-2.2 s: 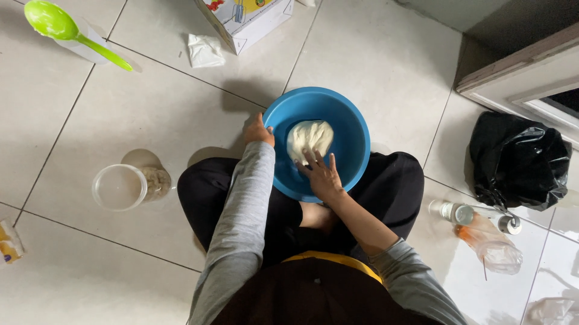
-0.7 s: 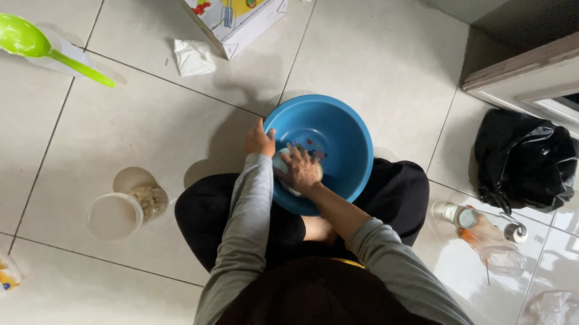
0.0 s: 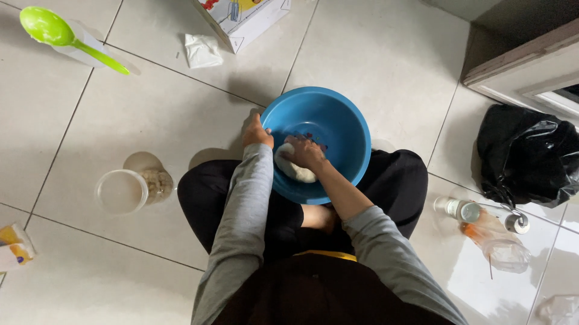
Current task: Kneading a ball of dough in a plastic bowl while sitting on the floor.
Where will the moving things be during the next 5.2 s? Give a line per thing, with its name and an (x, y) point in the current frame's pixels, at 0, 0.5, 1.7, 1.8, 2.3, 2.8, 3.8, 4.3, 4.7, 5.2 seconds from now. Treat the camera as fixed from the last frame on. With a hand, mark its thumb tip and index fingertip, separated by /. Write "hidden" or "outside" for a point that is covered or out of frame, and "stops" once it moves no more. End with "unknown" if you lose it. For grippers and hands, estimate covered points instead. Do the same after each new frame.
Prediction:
ball of white dough: (294, 162) (320, 170) (306, 146) (308, 151) (308, 154) (295, 162) (307, 169) (299, 159) (311, 172) (330, 150)
left hand: (268, 129)/(256, 116) (267, 133)/(255, 119) (266, 131)/(252, 123) (264, 133)/(251, 122) (267, 142)/(255, 126) (265, 140)/(252, 124) (273, 121)/(261, 118) (273, 125)/(261, 116) stops
right hand: (281, 154)/(288, 143) (329, 167)/(338, 157) (301, 158)/(308, 157) (310, 172)/(305, 165) (334, 129)/(334, 136) (291, 135)/(297, 138) (284, 175)/(284, 164) (290, 133)/(292, 132) (287, 163)/(297, 161) (365, 139)/(359, 147)

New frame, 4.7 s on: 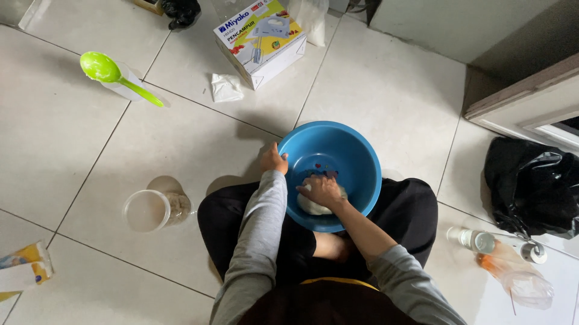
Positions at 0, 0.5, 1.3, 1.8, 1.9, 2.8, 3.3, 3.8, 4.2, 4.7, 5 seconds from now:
ball of white dough: (319, 197) (338, 176) (311, 188) (308, 179) (308, 178) (309, 183) (313, 183) (324, 191) (317, 189) (309, 178) (310, 177)
right hand: (296, 188)/(306, 187) (371, 165)/(365, 173) (302, 198)/(307, 193) (292, 164)/(299, 165) (292, 161)/(302, 168) (318, 178)/(314, 173) (289, 161)/(299, 162) (321, 202)/(335, 200) (325, 193)/(333, 183) (294, 165)/(298, 161) (288, 163)/(301, 161)

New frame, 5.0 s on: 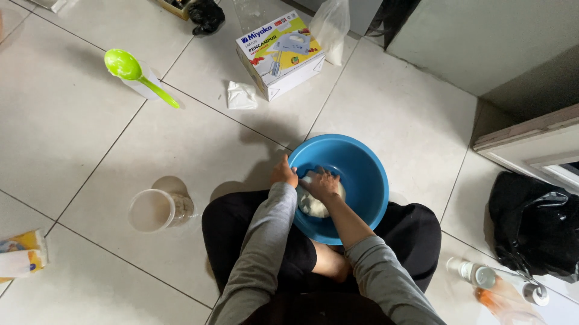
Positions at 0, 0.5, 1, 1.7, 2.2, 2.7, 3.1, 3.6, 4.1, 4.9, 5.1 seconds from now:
ball of white dough: (318, 196) (325, 219) (348, 195) (319, 193) (327, 196) (324, 199) (319, 207) (335, 217) (336, 192) (329, 194) (331, 201)
right hand: (297, 180)/(309, 179) (322, 217)/(328, 208) (375, 196)/(364, 188) (302, 206)/(303, 201) (313, 227)/(315, 207) (341, 168)/(342, 170) (299, 196)/(309, 185) (333, 220)/(342, 204) (322, 202)/(325, 195) (308, 199)/(309, 196) (319, 217)/(314, 211)

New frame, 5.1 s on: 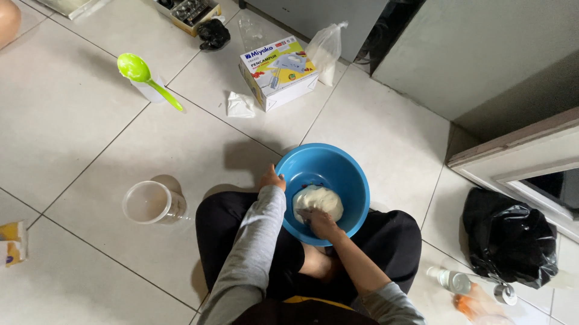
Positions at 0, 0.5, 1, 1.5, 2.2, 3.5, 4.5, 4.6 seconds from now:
ball of white dough: (318, 204) (318, 204) (305, 215) (306, 217) (302, 200) (320, 184) (309, 198) (311, 199)
right hand: (306, 219)/(301, 214) (335, 188)/(338, 190) (293, 195)/(298, 198) (284, 213)/(289, 204) (288, 179)/(303, 183) (329, 186)/(334, 190) (303, 211)/(311, 208) (304, 211)/(311, 208)

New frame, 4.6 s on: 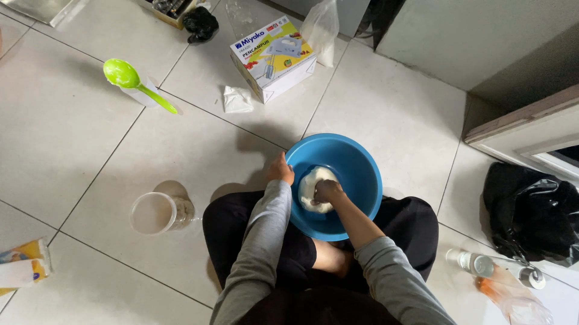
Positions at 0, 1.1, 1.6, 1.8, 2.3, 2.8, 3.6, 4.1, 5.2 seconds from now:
ball of white dough: (318, 190) (318, 195) (319, 208) (316, 213) (315, 210) (313, 199) (328, 214) (349, 173) (321, 193)
right hand: (312, 202)/(320, 198) (314, 162)/(322, 171) (313, 182)/(319, 185) (301, 205)/(313, 203) (295, 211)/(303, 195) (293, 186)/(314, 181) (325, 207)/(336, 199) (341, 179)/(341, 170) (306, 222)/(303, 205)

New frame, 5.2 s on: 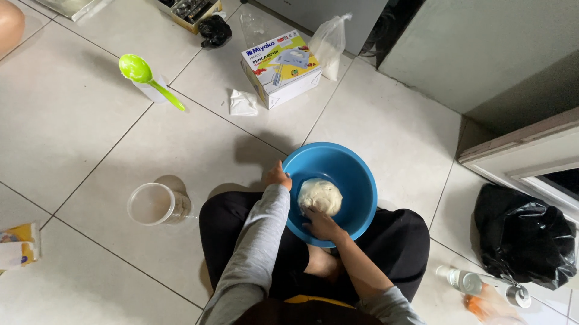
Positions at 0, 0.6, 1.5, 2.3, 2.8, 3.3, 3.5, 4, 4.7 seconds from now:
ball of white dough: (319, 198) (314, 198) (336, 200) (315, 204) (313, 193) (314, 192) (314, 195) (313, 200) (302, 218)
left hand: (287, 172)/(279, 162) (287, 171)/(279, 163) (285, 174)/(276, 163) (287, 174)/(277, 167) (285, 178)/(276, 171) stops
right hand: (303, 225)/(300, 209) (306, 172)/(316, 167) (345, 200)/(358, 190) (305, 211)/(300, 205) (293, 187)/(297, 184) (294, 186)/(296, 182) (294, 190)/(296, 183) (335, 184)/(333, 178) (297, 226)/(301, 221)

